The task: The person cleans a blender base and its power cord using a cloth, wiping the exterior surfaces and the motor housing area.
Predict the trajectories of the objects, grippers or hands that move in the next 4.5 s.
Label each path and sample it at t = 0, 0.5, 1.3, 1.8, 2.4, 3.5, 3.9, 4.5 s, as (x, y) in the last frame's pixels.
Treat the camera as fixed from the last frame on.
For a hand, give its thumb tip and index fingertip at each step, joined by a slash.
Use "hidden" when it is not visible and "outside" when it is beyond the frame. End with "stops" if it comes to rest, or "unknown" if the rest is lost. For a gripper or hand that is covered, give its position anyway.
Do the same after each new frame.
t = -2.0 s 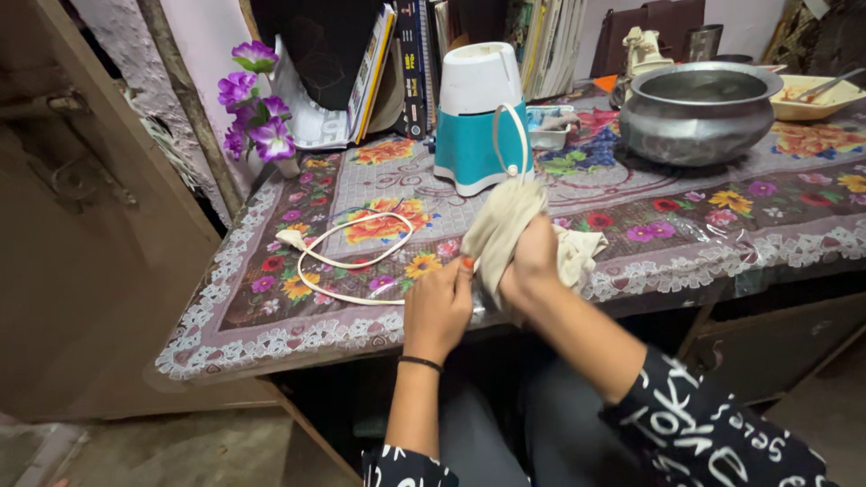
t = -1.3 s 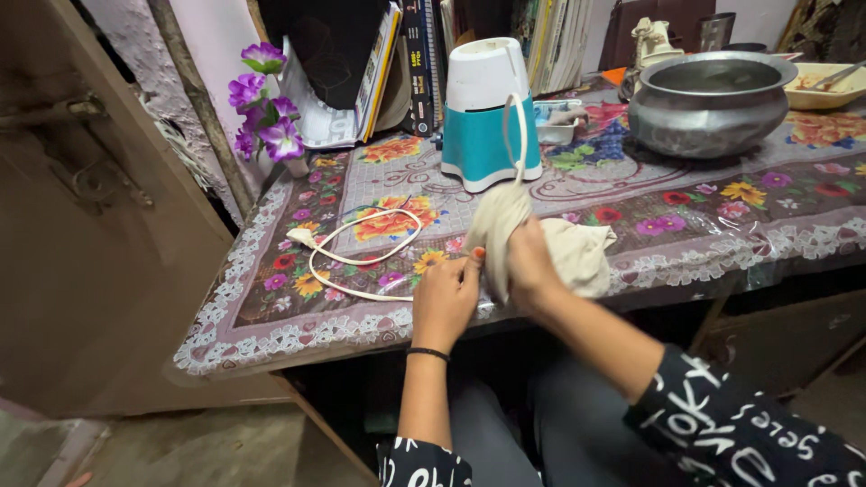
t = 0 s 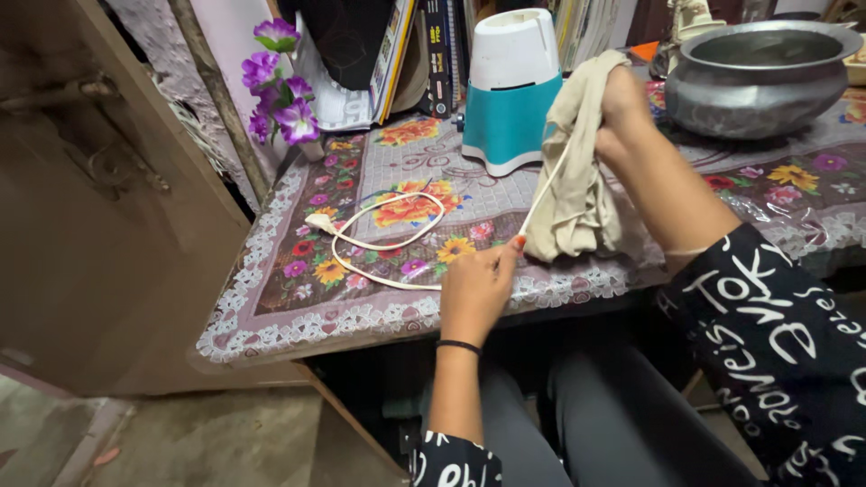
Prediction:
beige cleaning cloth: (575, 169) (540, 207) (534, 210) (579, 179) (561, 182) (554, 188) (528, 220) (566, 206)
white power cord with plug: (437, 288) (437, 285) (437, 281) (437, 285) (436, 285) (438, 288) (438, 288) (506, 235)
left hand: (516, 243)/(514, 256) (520, 240)/(512, 262) (516, 239)/(509, 261) (518, 243)/(517, 254) (510, 244)/(514, 253) (510, 246)/(519, 246) (508, 242)/(509, 250) (500, 244)/(498, 232)
right hand: (595, 57)/(581, 70) (557, 172)/(539, 175) (543, 174)/(525, 182) (623, 71)/(596, 90) (578, 110)/(564, 117) (566, 128)/(551, 124) (533, 216)/(513, 211) (584, 152)/(571, 149)

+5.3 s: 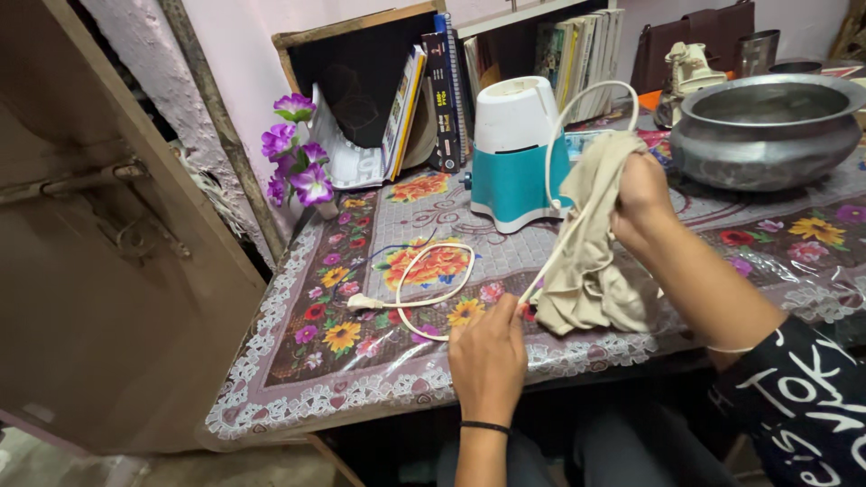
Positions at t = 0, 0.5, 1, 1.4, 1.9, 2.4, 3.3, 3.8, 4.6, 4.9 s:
beige cleaning cloth: (593, 241) (542, 260) (581, 254) (565, 263) (594, 244) (558, 267) (559, 261) (567, 264) stops
white power cord with plug: (526, 295) (518, 287) (524, 297) (527, 293) (528, 294) (519, 301) (507, 273) (514, 271) (507, 300) (509, 295)
left hand: (519, 308)/(513, 314) (512, 304)/(508, 309) (514, 310)/(510, 316) (518, 310)/(512, 316) (519, 309)/(513, 317) (511, 313)/(507, 314) (492, 283)/(488, 275) (514, 294)/(489, 274) (326, 258)/(342, 256) (283, 300)/(279, 299)
right hand: (615, 147)/(593, 146) (541, 227)/(528, 227) (596, 185)/(579, 185) (579, 198)/(560, 199) (615, 178)/(595, 180) (560, 250)/(542, 254) (558, 245)/(545, 244) (571, 245)/(555, 237) (588, 228)/(567, 234) (591, 221)/(571, 233)

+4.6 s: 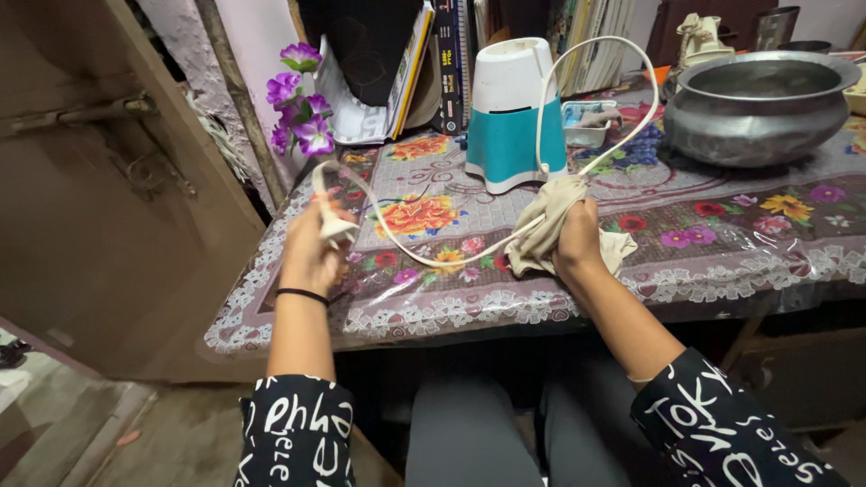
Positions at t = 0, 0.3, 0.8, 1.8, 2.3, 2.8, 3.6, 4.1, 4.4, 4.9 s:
beige cleaning cloth: (548, 227) (548, 224) (544, 226) (514, 227) (523, 231) (555, 226) (495, 277) (459, 312) (533, 275) (413, 391)
white power cord with plug: (487, 252) (490, 247) (486, 248) (486, 231) (492, 229) (506, 229) (491, 224) (461, 239) (480, 263) (439, 284)
left hand: (318, 200)/(333, 200) (277, 238)/(273, 238) (275, 262)/(278, 254) (474, 243)/(477, 247) (475, 246)/(472, 243) (440, 271)/(436, 262) (451, 354)/(467, 368) (407, 340)/(416, 336) (376, 361)/(396, 364) (350, 380)/(363, 383)
right hand: (569, 187)/(549, 192) (573, 180)/(553, 191) (564, 182)/(548, 187) (512, 221)/(495, 219) (527, 206)/(506, 215) (583, 183)/(567, 182) (488, 256)/(468, 260) (445, 306)/(428, 297) (537, 205)/(515, 210) (395, 345)/(378, 334)

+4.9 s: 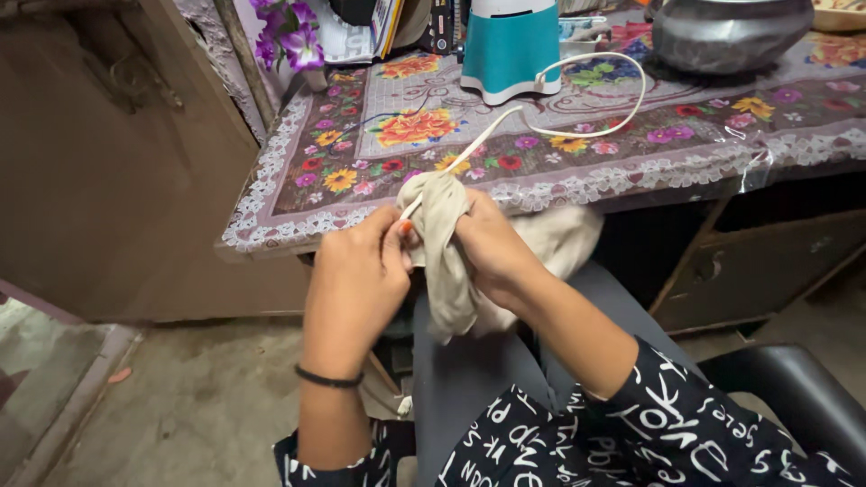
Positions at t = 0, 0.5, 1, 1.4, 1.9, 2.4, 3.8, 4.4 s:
beige cleaning cloth: (447, 250) (526, 249) (519, 237) (490, 275) (527, 237) (570, 226) (474, 289) (575, 226)
white power cord with plug: (476, 142) (478, 169) (505, 187) (499, 151) (536, 153) (575, 169) (513, 146) (621, 115)
left hand: (402, 224)/(411, 230) (383, 246)/(385, 257) (435, 266)/(428, 281) (465, 239)/(449, 246) (472, 253)/(465, 261) (476, 281)/(459, 293) (433, 230)/(425, 240) (463, 293)/(472, 288)
right hand: (430, 209)/(413, 201) (546, 125)/(515, 138) (559, 116)/(536, 126) (472, 214)/(457, 207) (532, 187)/(515, 187) (590, 151)/(573, 164) (459, 238)/(437, 227) (607, 144)/(586, 155)

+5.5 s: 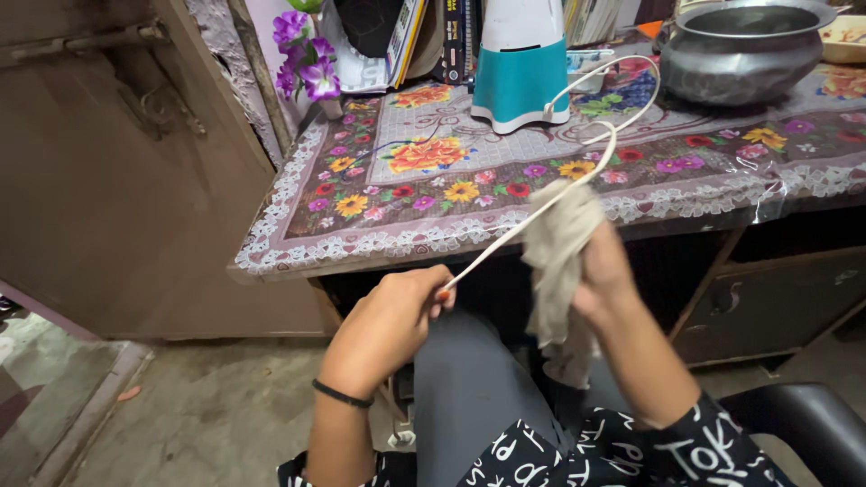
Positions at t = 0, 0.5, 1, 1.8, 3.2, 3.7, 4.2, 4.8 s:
beige cleaning cloth: (559, 271) (587, 264) (594, 265) (574, 273) (587, 270) (576, 280) (567, 286) (591, 270)
white power cord with plug: (609, 146) (640, 129) (675, 131) (675, 126) (698, 128) (695, 138) (676, 130) (680, 120)
left hand: (430, 301)/(440, 297) (459, 324)/(461, 334) (426, 280)/(425, 290) (432, 290)/(426, 302) (483, 289)/(469, 291) (493, 292)/(505, 309) (522, 288)/(542, 305) (525, 284)/(539, 310)
right hand: (576, 196)/(548, 199) (625, 168)/(603, 184) (643, 174)/(616, 174) (607, 186)/(592, 191) (608, 190)/(595, 214) (596, 197)/(578, 197) (566, 226)/(547, 229) (624, 181)/(609, 188)

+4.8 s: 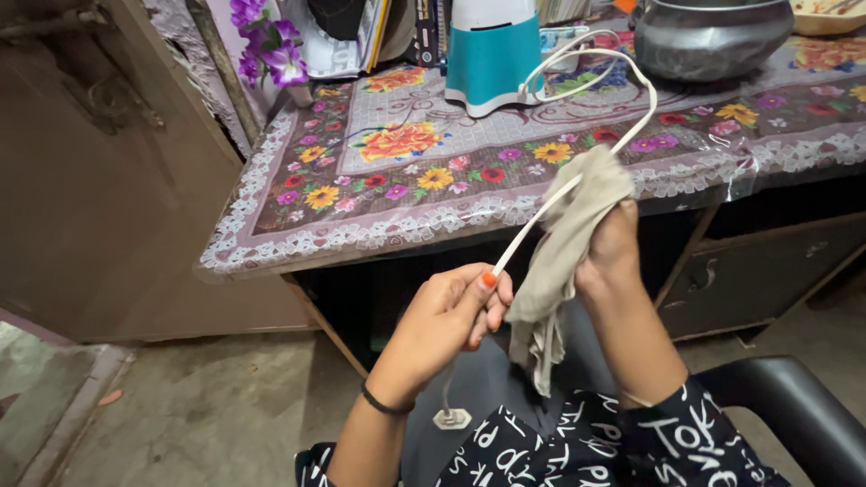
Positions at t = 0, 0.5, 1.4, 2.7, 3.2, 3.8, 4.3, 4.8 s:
beige cleaning cloth: (566, 257) (523, 296) (562, 270) (513, 310) (564, 279) (520, 311) (530, 296) (584, 261)
white power cord with plug: (652, 97) (636, 79) (686, 109) (685, 123) (690, 128) (693, 130) (690, 128) (710, 135)
left hand: (496, 276)/(512, 302) (496, 262)/(503, 298) (450, 287)/(452, 298) (465, 267)/(467, 268) (467, 271)/(474, 273) (469, 272)/(475, 279) (485, 265)/(494, 270) (509, 279)/(517, 284)
right hand: (597, 163)/(582, 172) (515, 230)/(500, 235) (575, 181)/(551, 185) (486, 252)/(481, 251) (575, 184)/(562, 205) (494, 241)/(492, 255) (525, 225)/(521, 229) (614, 179)/(605, 182)

